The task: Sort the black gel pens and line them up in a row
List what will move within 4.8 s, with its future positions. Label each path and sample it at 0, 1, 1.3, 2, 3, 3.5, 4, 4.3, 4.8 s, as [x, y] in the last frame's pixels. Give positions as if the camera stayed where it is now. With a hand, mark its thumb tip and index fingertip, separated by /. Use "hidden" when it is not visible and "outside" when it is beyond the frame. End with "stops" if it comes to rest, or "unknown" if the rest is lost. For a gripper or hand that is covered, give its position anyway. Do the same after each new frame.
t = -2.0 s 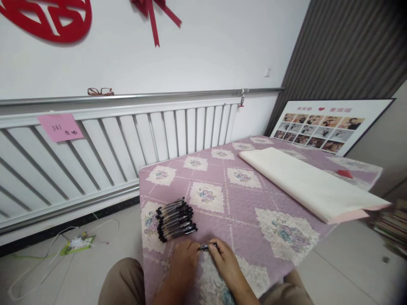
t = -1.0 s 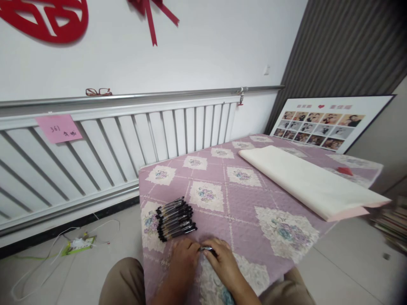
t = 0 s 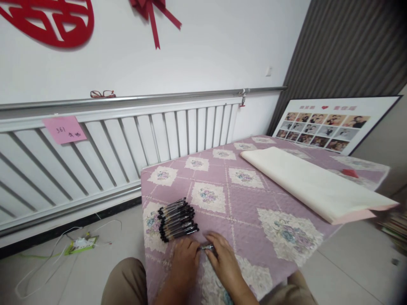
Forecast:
right hand: [209, 250]/[205, 238] [211, 249]/[206, 233] [209, 249]/[206, 245] [211, 245]/[208, 245] [211, 243]/[209, 246] [211, 243]/[209, 246] [212, 242]/[211, 236] [214, 242]/[212, 235] [206, 251]/[202, 239]

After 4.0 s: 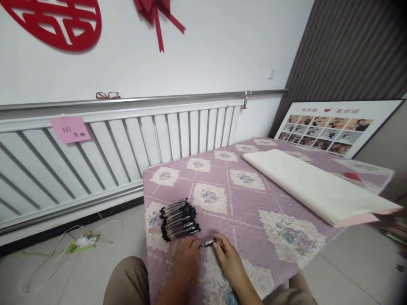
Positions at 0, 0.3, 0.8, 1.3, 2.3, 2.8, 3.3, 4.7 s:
left hand: [196, 249]/[202, 245] [195, 247]/[200, 244] [196, 248]/[201, 248] [198, 249]/[201, 249] [196, 248]/[199, 242] [194, 215]/[192, 228] [200, 216]/[201, 219] [200, 249]/[204, 248]
right hand: [214, 242]/[212, 237] [215, 242]/[214, 235] [208, 251]/[204, 239] [210, 250]/[204, 244] [213, 245]/[210, 239] [229, 216]/[229, 235] [218, 212]/[216, 220] [208, 240]/[209, 244]

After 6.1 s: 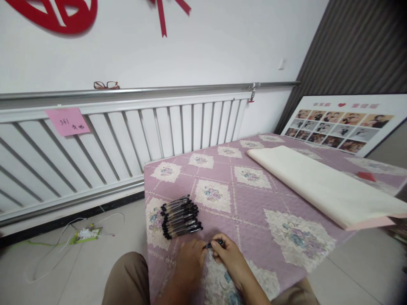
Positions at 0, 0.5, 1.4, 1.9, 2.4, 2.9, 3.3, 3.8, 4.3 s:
black gel pen: [207, 246] [207, 247] [200, 244] [195, 243] [191, 241] [191, 253] [191, 250] [192, 247] [188, 248]
left hand: [202, 250]/[206, 247] [203, 249]/[207, 250] [194, 239]/[196, 230] [193, 239]/[197, 237] [192, 236]/[192, 240] [187, 234]/[194, 231] [191, 234]/[192, 239] unknown
right hand: [211, 239]/[213, 241] [210, 239]/[213, 244] [206, 249]/[207, 249] [196, 246]/[195, 253] [192, 247]/[189, 248] [195, 250]/[191, 264] [194, 250]/[191, 264] [196, 259]/[193, 246] [191, 257]/[186, 248]

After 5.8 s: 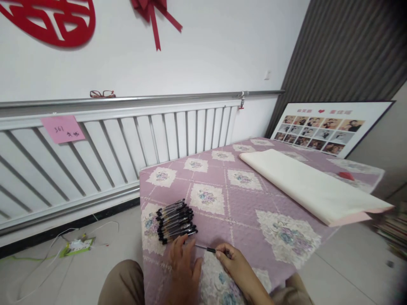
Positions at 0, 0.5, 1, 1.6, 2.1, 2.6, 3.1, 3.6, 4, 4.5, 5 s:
black gel pen: [205, 248] [207, 252] [209, 249] [209, 248] [209, 246] [207, 240] [212, 226] [212, 226] [213, 226] [214, 227] [210, 231]
left hand: [196, 258]/[194, 241] [205, 253]/[209, 251] [207, 250]/[211, 250] [207, 249]/[211, 249] [206, 244]/[209, 247] [200, 246]/[205, 241] [209, 231]/[213, 227] [210, 230]/[214, 225] [211, 229]/[214, 225] [212, 230]/[215, 227] [217, 225]/[219, 225]
right hand: [216, 250]/[218, 256] [215, 249]/[215, 254] [216, 246]/[218, 253] [216, 243]/[217, 250] [215, 243]/[217, 251] [213, 234]/[213, 240] [218, 222]/[217, 225] [216, 220]/[217, 225] [221, 222]/[217, 222] [226, 219]/[221, 220] [226, 221]/[219, 221]

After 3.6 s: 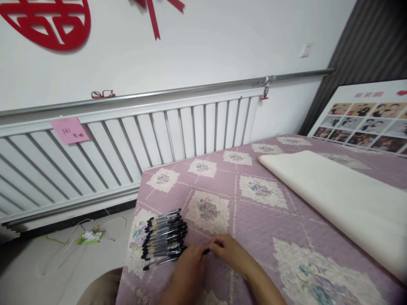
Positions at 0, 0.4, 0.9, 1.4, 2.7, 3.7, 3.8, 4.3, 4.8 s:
black gel pen: [163, 262] [163, 262] [163, 262] [163, 262] [163, 262] [168, 258] [169, 258] [168, 263] [170, 269]
clear pen cap with black clip: hidden [219, 244] [226, 241] [223, 243] [221, 236] [214, 236] stops
left hand: [202, 256]/[209, 250] [203, 255]/[209, 249] [205, 256]/[210, 251] [212, 251]/[215, 250] [208, 249]/[215, 246] [168, 261]/[171, 260] [168, 263]/[172, 260] [165, 264]/[170, 260] [168, 274]/[175, 265]
right hand: [210, 244]/[211, 251] [216, 248]/[212, 247] [225, 245]/[218, 244] [224, 247]/[216, 245] [221, 239]/[214, 233] [188, 258]/[186, 257] [189, 257]/[186, 257] [189, 253]/[186, 255] [181, 266]/[177, 258]

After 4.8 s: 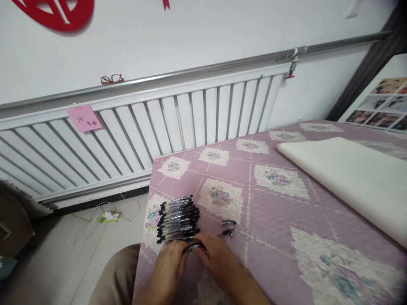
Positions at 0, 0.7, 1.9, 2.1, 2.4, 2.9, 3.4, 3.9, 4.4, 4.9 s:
black gel pen: [185, 249] [194, 257] [201, 250] [204, 249] [206, 250] [209, 248] [211, 248] [211, 249] [209, 249] [210, 252]
clear pen cap with black clip: hidden hidden hidden hidden [225, 245] [227, 245] [228, 245] [230, 243] [241, 242] [236, 245]
left hand: [183, 253]/[190, 246] [198, 256]/[200, 255] [199, 252]/[205, 248] [202, 251]/[207, 249] [204, 250]/[210, 251] [207, 250]/[213, 248] [209, 250]/[215, 246] [209, 251]/[216, 248] [208, 251]/[212, 249] [220, 251]/[224, 246]
right hand: [196, 247]/[192, 240] [204, 258]/[202, 263] [213, 241]/[217, 252] [214, 241]/[217, 252] [219, 248]/[216, 247] [223, 248]/[219, 244] [224, 247]/[221, 244] [222, 243]/[223, 250] [234, 243]/[232, 243] [234, 247]/[228, 246]

